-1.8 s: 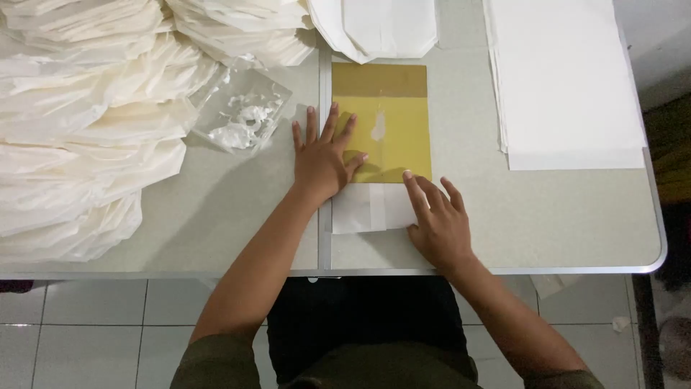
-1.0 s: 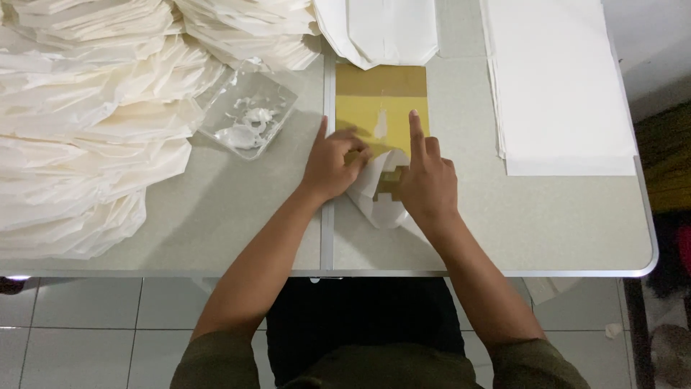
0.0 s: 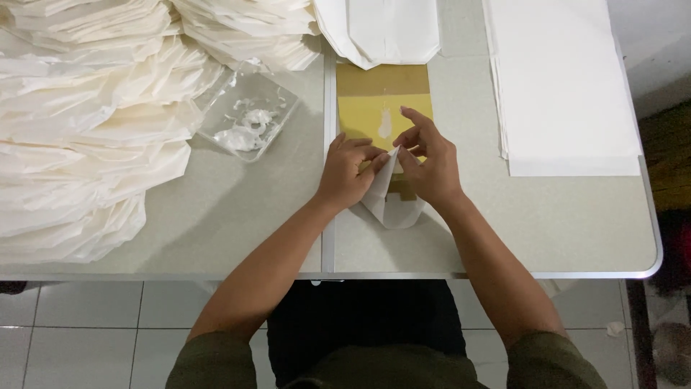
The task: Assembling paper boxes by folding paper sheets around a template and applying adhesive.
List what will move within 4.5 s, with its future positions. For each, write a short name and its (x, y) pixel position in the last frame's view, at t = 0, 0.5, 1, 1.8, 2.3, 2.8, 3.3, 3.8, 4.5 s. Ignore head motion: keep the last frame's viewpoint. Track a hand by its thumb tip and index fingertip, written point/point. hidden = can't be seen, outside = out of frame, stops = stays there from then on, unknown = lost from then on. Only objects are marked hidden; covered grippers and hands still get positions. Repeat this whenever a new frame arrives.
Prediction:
white paper bag: (389, 197) (393, 194) (396, 190) (397, 181) (396, 181) (396, 181) (394, 182) stops
left hand: (386, 155)/(386, 157) (391, 152)/(389, 155) (389, 150)/(386, 156) (381, 149)/(366, 132) (380, 153)/(367, 129) (381, 154)/(366, 123) (377, 154)/(367, 116) (371, 149)/(358, 113) (378, 141)/(364, 103)
right hand: (402, 151)/(404, 111) (405, 149)/(408, 110) (415, 166)/(419, 133) (405, 149)/(426, 113) (406, 150)/(426, 111) (406, 152)/(427, 108) (385, 131)/(411, 94) (385, 128)/(410, 90) (382, 130)/(403, 90)

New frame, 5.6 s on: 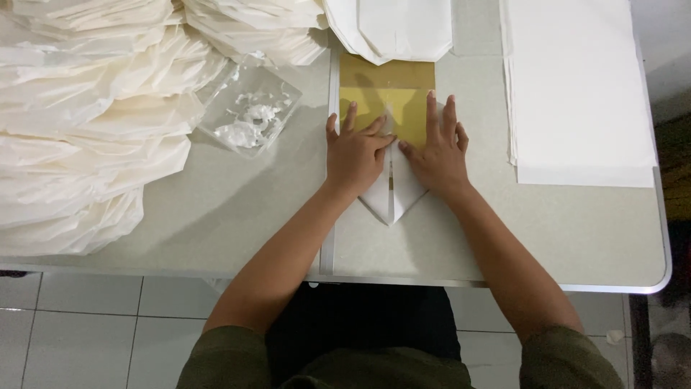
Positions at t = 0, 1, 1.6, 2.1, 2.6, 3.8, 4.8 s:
left hand: (382, 146)/(394, 139) (379, 150)/(392, 139) (382, 152)/(387, 123) (353, 182)/(353, 152) (382, 220)/(366, 167) (369, 151)/(368, 155) (368, 158)/(371, 160)
right hand: (399, 141)/(429, 95) (388, 226)/(411, 155) (390, 131)/(407, 91) (393, 132)/(405, 92) (393, 133)/(405, 93) (407, 157)/(409, 106) (411, 167)/(405, 138)

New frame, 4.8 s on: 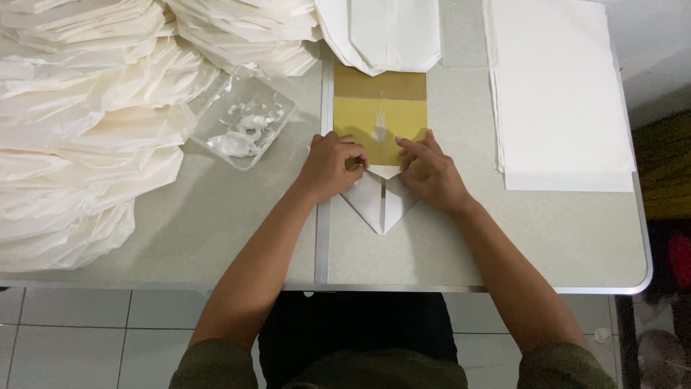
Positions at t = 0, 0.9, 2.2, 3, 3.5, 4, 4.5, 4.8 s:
left hand: (361, 168)/(363, 169) (377, 181)/(365, 172) (370, 172)/(366, 174) (374, 169)/(368, 170) stops
right hand: (403, 175)/(396, 147) (391, 182)/(385, 148) (390, 169)/(388, 134) (396, 175)/(392, 161) (391, 198)/(383, 185) stops

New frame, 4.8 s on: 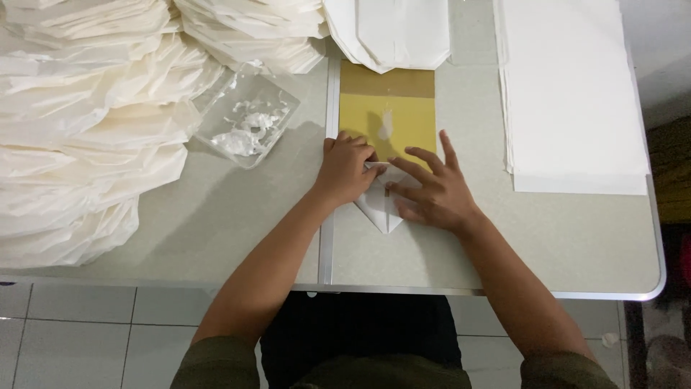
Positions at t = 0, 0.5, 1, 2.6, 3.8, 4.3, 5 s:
white paper bag: (385, 194) (386, 196) (384, 189) (381, 202) (399, 184) (408, 167) (411, 164)
yellow cardboard template: (388, 121) (388, 121) (388, 121) (388, 121) (391, 116) (397, 106) (403, 109)
left hand: (382, 168)/(373, 166) (382, 168)/(373, 165) (377, 169)/(371, 164) (384, 162)/(379, 166) (394, 183)/(386, 150) (389, 173)/(398, 159) (397, 182)/(396, 173)
right hand: (393, 202)/(386, 190) (398, 194)/(390, 175) (363, 178)/(358, 158) (341, 176)/(325, 145) (415, 187)/(417, 159) (428, 167)/(455, 146) (424, 179)/(454, 172)

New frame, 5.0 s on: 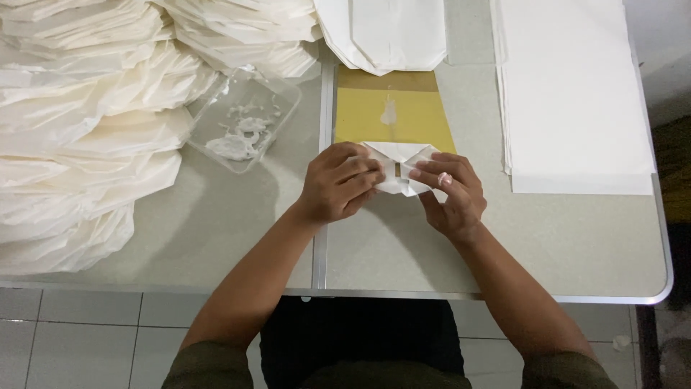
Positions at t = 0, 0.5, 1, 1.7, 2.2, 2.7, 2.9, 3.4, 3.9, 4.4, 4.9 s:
white paper bag: (398, 169) (394, 173) (384, 184) (383, 185) (383, 185) (380, 185) (381, 186) (380, 185) (380, 185) (381, 184) (382, 191)
left hand: (384, 187)/(385, 177) (385, 189)/(373, 188) (374, 190)/(364, 192) (376, 184)/(367, 185) (376, 183)/(367, 182) (370, 179)/(367, 162) (367, 179)/(366, 160) (360, 182)/(368, 161) (354, 196)/(366, 161) (354, 199)/(359, 163) (362, 186)/(361, 181)
right hand: (412, 184)/(439, 177) (409, 183)/(423, 155) (392, 195)/(384, 168) (396, 187)/(388, 156) (394, 187)/(389, 145) (387, 181)/(397, 133) (389, 182)/(397, 134) (401, 196)/(394, 144) (406, 204)/(389, 158) (401, 202)/(399, 153) (398, 191)/(390, 161)

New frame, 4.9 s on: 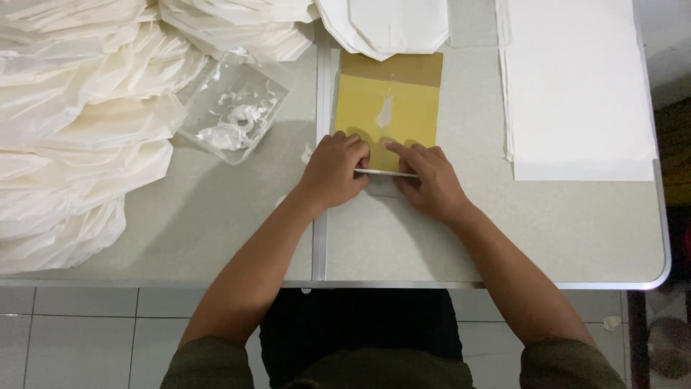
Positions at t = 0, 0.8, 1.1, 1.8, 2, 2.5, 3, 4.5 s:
white paper bag: (382, 180) (381, 185) (385, 187) (378, 213) (377, 179) (353, 115) (353, 116) (379, 98)
yellow cardboard template: (388, 110) (388, 112) (390, 116) (431, 162) (443, 141) (442, 110) (449, 111) (533, 93)
left hand: (362, 175)/(360, 170) (369, 190)/(367, 151) (362, 198)/(370, 155) (355, 213)/(382, 170) (357, 174)/(366, 118) (352, 125)/(349, 127) (347, 120)/(344, 134) (325, 123)/(326, 137)
right hand: (398, 181)/(390, 149) (393, 193)/(388, 143) (400, 173)/(413, 115) (451, 109)/(488, 65) (493, 92)/(541, 62) (521, 82)/(567, 68) (528, 79)/(585, 62) (621, 74)/(663, 68)

